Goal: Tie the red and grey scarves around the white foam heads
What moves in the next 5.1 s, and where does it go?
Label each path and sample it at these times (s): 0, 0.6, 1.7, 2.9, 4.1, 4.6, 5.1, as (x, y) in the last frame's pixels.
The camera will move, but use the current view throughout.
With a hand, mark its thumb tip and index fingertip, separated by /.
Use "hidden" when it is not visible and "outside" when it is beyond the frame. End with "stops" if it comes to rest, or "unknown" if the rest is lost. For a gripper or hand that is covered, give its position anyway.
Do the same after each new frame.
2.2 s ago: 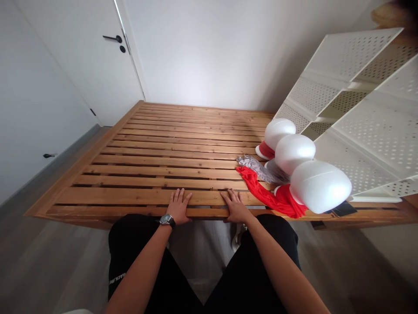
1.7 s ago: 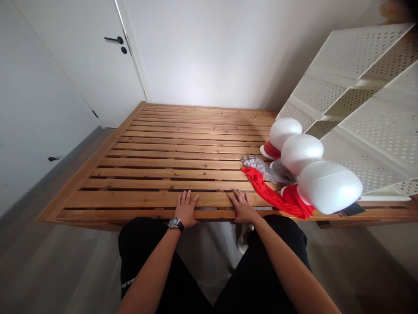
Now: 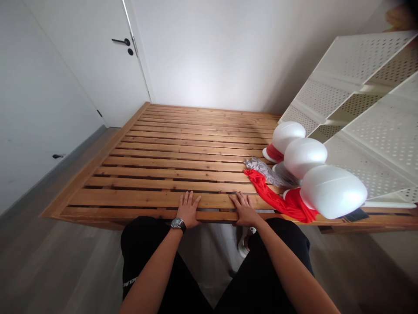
right hand: (234, 224)/(231, 196) (235, 224)/(231, 197) (234, 225)/(231, 196) (234, 222)/(233, 196) (300, 203)/(319, 202) (296, 200)/(313, 202) (301, 209)/(308, 211)

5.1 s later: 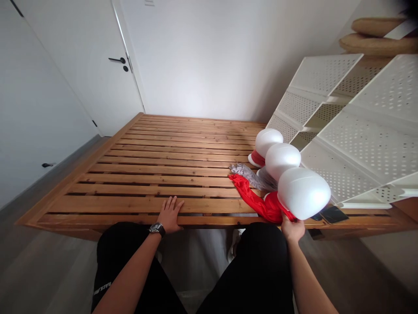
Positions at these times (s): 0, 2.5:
white foam head: (302, 193) (190, 169)
bright red scarf: (263, 207) (192, 220)
right hand: (281, 211)/(289, 214) (188, 267)/(203, 260)

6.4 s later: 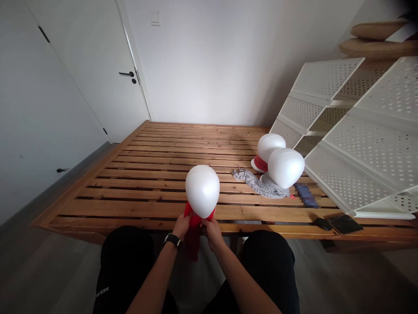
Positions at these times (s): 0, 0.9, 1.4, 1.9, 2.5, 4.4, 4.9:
white foam head: (202, 191) (202, 191) (202, 191) (202, 191) (202, 191) (177, 181) (159, 141)
bright red scarf: (195, 226) (197, 225) (198, 225) (207, 213) (236, 207) (219, 165) (219, 165)
right hand: (201, 217)/(204, 224) (195, 222)/(196, 235) unknown

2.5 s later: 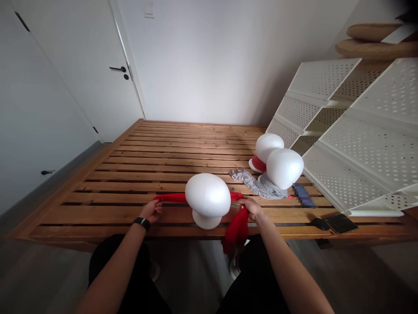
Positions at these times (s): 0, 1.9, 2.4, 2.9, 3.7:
white foam head: (208, 198) (175, 186) (153, 142) (159, 144) (158, 146)
bright red scarf: (235, 209) (217, 166) stops
left hand: (161, 199)/(159, 200) (176, 204)/(175, 198) (162, 158)/(153, 155) (165, 163)/(153, 157) (162, 228)/(165, 219)
right hand: (237, 200)/(242, 201) (205, 231)/(202, 213) (204, 226)/(202, 210) (204, 224)/(202, 209) (281, 192)/(282, 191)

